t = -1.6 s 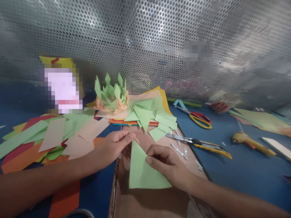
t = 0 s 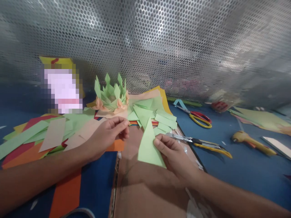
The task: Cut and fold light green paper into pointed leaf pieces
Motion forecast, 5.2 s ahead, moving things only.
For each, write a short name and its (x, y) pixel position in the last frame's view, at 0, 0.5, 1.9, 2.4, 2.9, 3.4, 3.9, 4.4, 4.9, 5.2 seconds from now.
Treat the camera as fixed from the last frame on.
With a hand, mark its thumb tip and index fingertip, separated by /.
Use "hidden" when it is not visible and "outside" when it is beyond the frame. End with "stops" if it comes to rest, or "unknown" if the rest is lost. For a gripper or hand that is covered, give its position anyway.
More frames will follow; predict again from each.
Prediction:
folded light green paper square: (150, 147) (152, 141) (147, 140) (146, 141) (146, 138) (147, 148) (144, 150) (143, 151) (144, 160) (146, 162)
left hand: (132, 123)/(129, 131) (148, 149)/(142, 152) (136, 147)/(137, 145) (127, 137)/(131, 139) (124, 141)/(134, 144) (139, 149)/(142, 142) (141, 148)/(141, 150) (143, 148)/(141, 149) (144, 153)/(143, 154) (145, 154)/(143, 156)
right hand: (154, 141)/(155, 147) (158, 135)/(161, 137) (163, 141)/(165, 136) (166, 136)/(164, 136) (166, 135)/(162, 130) (156, 147)/(156, 138) (152, 151)/(149, 148) (149, 150)/(147, 148) (149, 153)/(147, 155) (150, 154)/(147, 154)

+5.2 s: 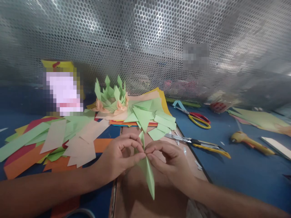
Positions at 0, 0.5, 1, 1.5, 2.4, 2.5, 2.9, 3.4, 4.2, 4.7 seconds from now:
folded light green paper square: (145, 162) (144, 161) (146, 167) (146, 169) (145, 165) (145, 165) (144, 163) (141, 159) (140, 158) (137, 158)
left hand: (144, 154)/(142, 156) (142, 153)/(143, 155) (141, 158)/(141, 162) (142, 159)/(143, 162) (145, 154)/(141, 158) (145, 154)/(140, 157) (146, 151)/(139, 151) (146, 149)/(139, 152) (146, 149)/(140, 147) (149, 147)/(142, 148)
right hand: (149, 154)/(146, 154) (149, 154)/(148, 155) (150, 160)/(150, 161) (150, 160)/(151, 163) (146, 153)/(148, 153) (146, 153)/(147, 153) (146, 152)/(145, 151) (144, 154)/(143, 152) (143, 157)/(145, 147) (144, 159)/(144, 154)

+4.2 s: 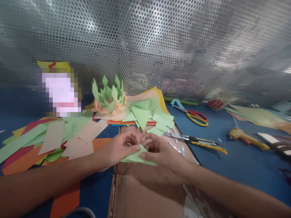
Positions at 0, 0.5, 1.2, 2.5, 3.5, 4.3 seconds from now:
folded light green paper square: (138, 156) (135, 157) (139, 148) (142, 143) (139, 143) (138, 143)
left hand: (144, 147)/(137, 146) (146, 145)/(139, 147) (143, 152)/(144, 149) (136, 141)/(127, 143) (138, 135)/(141, 132) (136, 139)/(137, 133)
right hand: (140, 155)/(142, 146) (141, 157)/(141, 153) (144, 147)/(145, 149) (150, 146)/(150, 144) (149, 142)/(153, 128) (155, 144)/(144, 142)

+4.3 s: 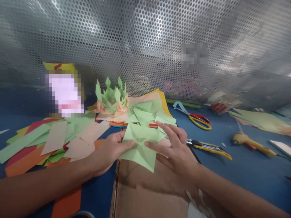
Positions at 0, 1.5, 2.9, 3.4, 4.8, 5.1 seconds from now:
folded light green paper square: (141, 146) (148, 163) (149, 161) (152, 160) (147, 145) (145, 136)
left hand: (140, 142)/(140, 136) (145, 159)/(125, 167) (142, 169)/(143, 161) (140, 165)/(149, 169) (134, 152)/(147, 153) (133, 143)/(142, 143)
right hand: (159, 148)/(147, 145) (149, 157)/(150, 150) (151, 149)/(152, 156) (151, 147)/(153, 153) (153, 156)/(156, 145) (157, 144)/(165, 137)

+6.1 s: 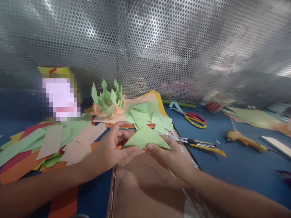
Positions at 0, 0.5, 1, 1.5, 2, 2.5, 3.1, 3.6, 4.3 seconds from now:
folded light green paper square: (145, 139) (161, 127) (138, 152) (132, 147) (145, 157) (140, 148) (139, 153) (141, 150) (140, 153)
left hand: (136, 145)/(131, 127) (126, 131)/(120, 119) (131, 131)/(140, 136) (135, 146)/(129, 146) (138, 154)/(131, 155) (132, 137)/(128, 136) (133, 142)/(136, 142) (135, 147)/(139, 147) (138, 153)/(139, 155)
right hand: (148, 145)/(148, 140) (160, 132)/(161, 135) (146, 158)/(145, 147) (153, 151)/(147, 136) (144, 180)/(138, 138) (152, 146)/(145, 143) (159, 154)/(144, 159) (149, 151)/(149, 149) (147, 152)/(145, 153)

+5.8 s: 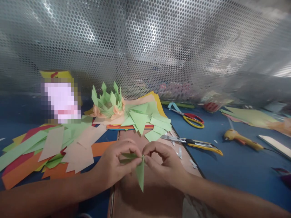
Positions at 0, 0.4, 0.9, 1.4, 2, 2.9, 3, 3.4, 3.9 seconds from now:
folded light green paper square: (140, 165) (141, 168) (141, 168) (136, 159) (136, 158) (136, 152) (136, 153) (137, 155) (137, 160)
left hand: (139, 157)/(139, 160) (141, 158)/(137, 157) (143, 157)/(135, 160) (140, 149)/(134, 152) (140, 153)/(135, 153) (136, 151)/(138, 145) (136, 151)/(138, 147) (137, 155)/(141, 148) (142, 170)/(148, 149)
right hand: (146, 157)/(144, 160) (143, 156)/(144, 158) (141, 152)/(141, 155) (138, 154)/(144, 162) (138, 156)/(143, 162) (140, 155)/(141, 159) (139, 155)/(141, 159) (139, 157)/(141, 161) (140, 159)/(144, 166)

